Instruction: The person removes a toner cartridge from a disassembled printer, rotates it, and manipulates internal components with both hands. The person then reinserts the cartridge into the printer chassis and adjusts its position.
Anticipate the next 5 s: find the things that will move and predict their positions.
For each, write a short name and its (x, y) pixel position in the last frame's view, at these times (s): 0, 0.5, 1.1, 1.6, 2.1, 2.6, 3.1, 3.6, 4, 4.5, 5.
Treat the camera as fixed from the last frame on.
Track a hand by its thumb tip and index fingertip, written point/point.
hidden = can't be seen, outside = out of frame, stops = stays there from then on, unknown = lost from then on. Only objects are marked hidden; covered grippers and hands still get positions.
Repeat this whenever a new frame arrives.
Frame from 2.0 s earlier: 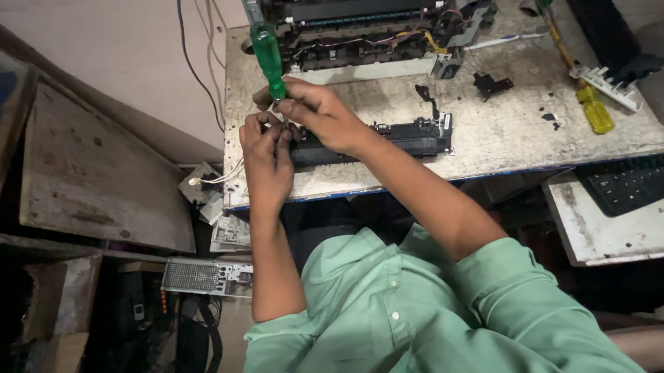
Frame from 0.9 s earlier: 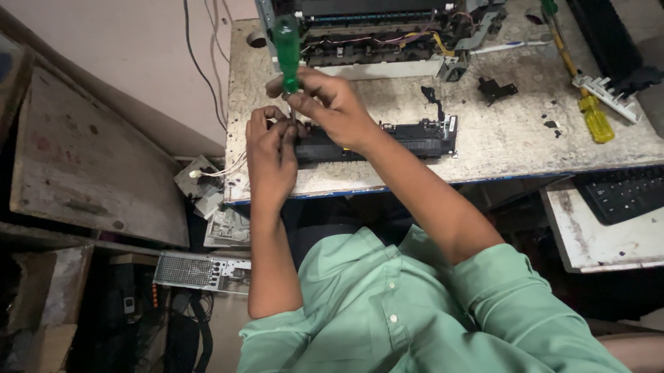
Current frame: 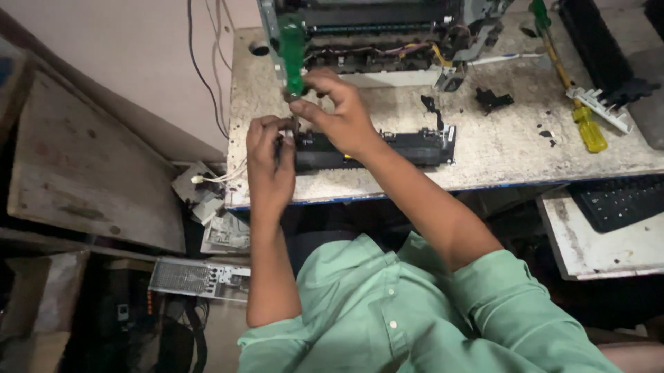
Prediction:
green-handled screwdriver: (295, 85) (512, 82) (544, 108) stops
left hand: (289, 141)/(290, 125) (304, 179)/(303, 144) (295, 168)/(298, 135) (289, 166)/(296, 136) (301, 162)/(294, 132) (309, 157)/(301, 135) (305, 148)/(302, 133) (303, 156)/(301, 137) (306, 165)/(301, 138) (308, 164)/(301, 138) (309, 159)/(301, 138)
right hand: (294, 106)/(292, 87) (505, 85)/(505, 81) (499, 130)/(516, 111) (419, 171)/(438, 100) (434, 150)/(451, 96) (448, 139)/(457, 94) (445, 140)/(454, 98) (437, 150)/(452, 100) (432, 162)/(448, 99) stops

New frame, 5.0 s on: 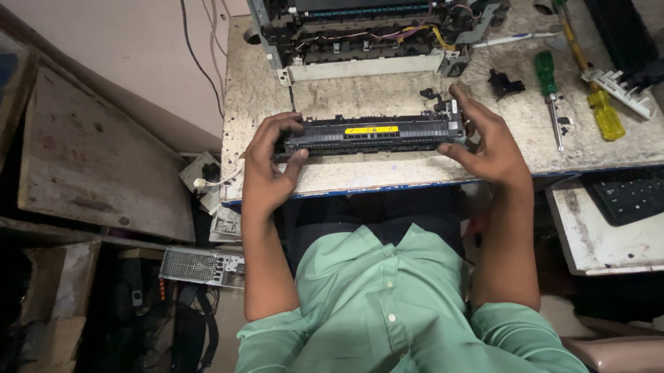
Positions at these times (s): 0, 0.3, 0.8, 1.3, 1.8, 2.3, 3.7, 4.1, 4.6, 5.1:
black cartridge (fuser unit) with yellow label: (372, 134) (372, 134) (370, 137) (368, 137) (363, 140) (360, 145) (360, 152) stops
left hand: (308, 151)/(298, 129) (305, 155)/(298, 129) (298, 161)/(297, 131) (297, 159)/(295, 131) (297, 158)/(294, 133) (295, 163)/(296, 135) (277, 146)/(275, 117) (279, 146)/(275, 121) stops
right hand: (441, 151)/(456, 86) (439, 155)/(455, 87) (434, 161)/(454, 89) (436, 159)/(451, 89) (433, 167)/(447, 93) (431, 168)/(440, 100) (435, 165)/(438, 122) (435, 167)/(434, 124) (434, 165)/(429, 113) (433, 172)/(428, 112)

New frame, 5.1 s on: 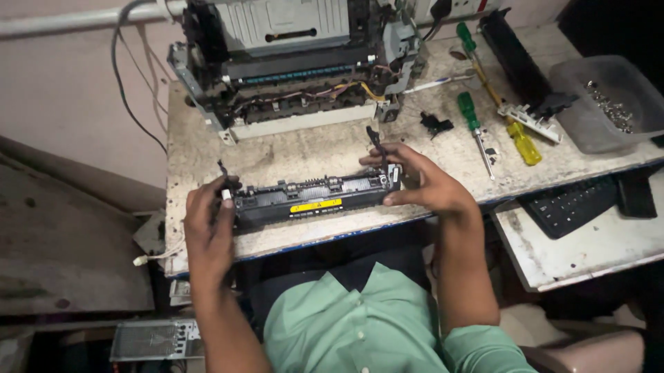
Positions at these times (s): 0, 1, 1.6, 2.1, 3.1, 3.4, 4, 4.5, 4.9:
black cartridge (fuser unit) with yellow label: (314, 200) (318, 199) (322, 196) (320, 198) (326, 192) (326, 190) (329, 190) (321, 195) (321, 192)
left hand: (228, 201)/(224, 178) (232, 200)/(227, 178) (251, 213)/(241, 186) (239, 216)/(225, 188) (261, 211)/(251, 189) (261, 211)/(248, 184) (267, 215)/(237, 159) (260, 216)/(209, 161) (264, 213)/(219, 163)
right hand: (389, 207)/(375, 151) (387, 200)/(389, 155) (391, 198)/(389, 158) (407, 180)/(409, 149) (401, 142)/(398, 143) (387, 190)/(392, 144) (385, 187)/(396, 142) (375, 193)/(387, 148) (376, 191)/(385, 149)

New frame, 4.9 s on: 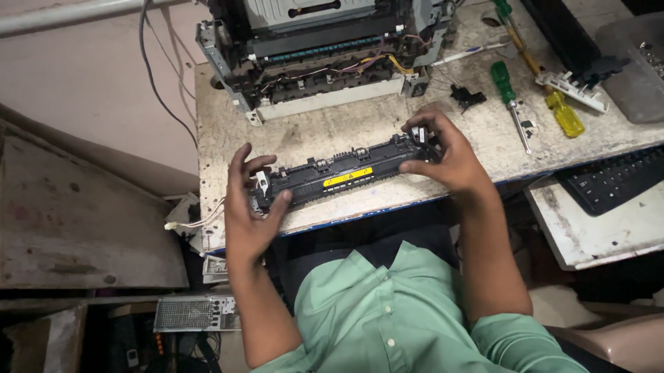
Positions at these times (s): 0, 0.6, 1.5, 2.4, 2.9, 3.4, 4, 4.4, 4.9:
left hand: (290, 194)/(246, 145) (254, 177)/(250, 179) (275, 190)/(280, 192) (276, 188)/(270, 164) (279, 190)/(266, 152) (277, 192)/(244, 148) (287, 199)/(266, 159) (280, 185)/(260, 170) (280, 198)/(263, 169)
right hand: (402, 170)/(411, 127) (424, 142)/(421, 121) (427, 152)/(435, 151) (422, 152)/(424, 126) (422, 155)/(419, 112) (424, 152)/(424, 111) (425, 151)/(424, 112) (425, 152)/(423, 120) (424, 155)/(424, 126)

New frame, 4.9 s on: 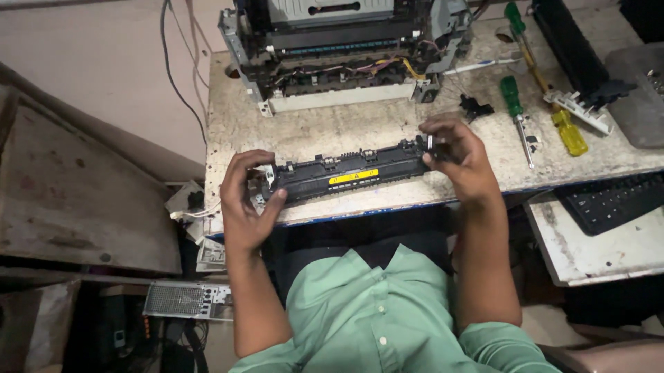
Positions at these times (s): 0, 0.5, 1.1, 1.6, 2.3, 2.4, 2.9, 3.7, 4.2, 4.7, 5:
left hand: (283, 190)/(269, 160) (275, 177)/(261, 175) (280, 185)/(278, 167) (287, 193)/(269, 140) (284, 191)/(254, 147) (283, 195)/(252, 151) (281, 188)/(262, 153) (272, 177)/(264, 177) (277, 187)/(273, 173) (281, 187)/(271, 164) (281, 188)/(264, 145)
right hand: (428, 162)/(431, 133) (429, 147)/(431, 131) (429, 159)/(433, 154) (425, 158)/(428, 135) (424, 160)/(427, 129) (422, 161)/(427, 129) (422, 163)/(438, 122) (430, 151)/(438, 141) (432, 160)/(427, 160) (424, 156)/(421, 128) (425, 156)/(422, 120)

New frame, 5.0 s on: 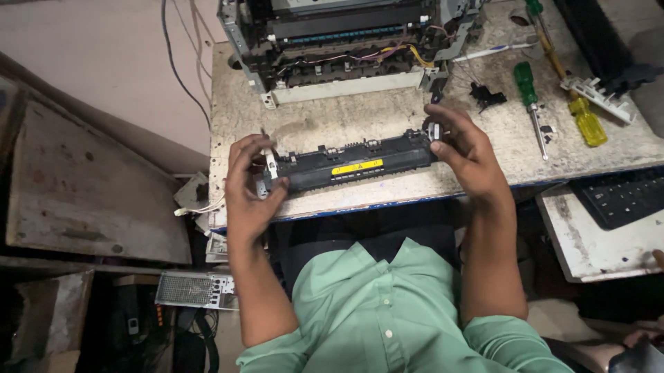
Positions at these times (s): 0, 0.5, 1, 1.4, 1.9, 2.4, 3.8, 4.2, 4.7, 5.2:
black cartridge (fuser unit) with yellow label: (355, 164) (357, 164) (359, 165) (358, 165) (357, 164) (356, 165) (342, 154) (337, 140) (331, 131) (334, 132)
left hand: (286, 181)/(268, 138) (285, 181)/(253, 129) (279, 179)/(251, 129) (271, 166)/(248, 129) (271, 167)/(251, 132) (267, 169)/(248, 137) (277, 177)/(265, 140) (307, 180)/(295, 136) (313, 178)/(291, 136) (318, 168)/(297, 127)
right hand: (433, 148)/(430, 110) (433, 150)/(440, 103) (440, 146)/(433, 115) (441, 145)/(434, 114) (440, 145)/(435, 114) (440, 144)/(433, 114) (421, 165)/(435, 108) (421, 159)/(434, 112) (411, 192)/(422, 118) (398, 182)/(411, 121)

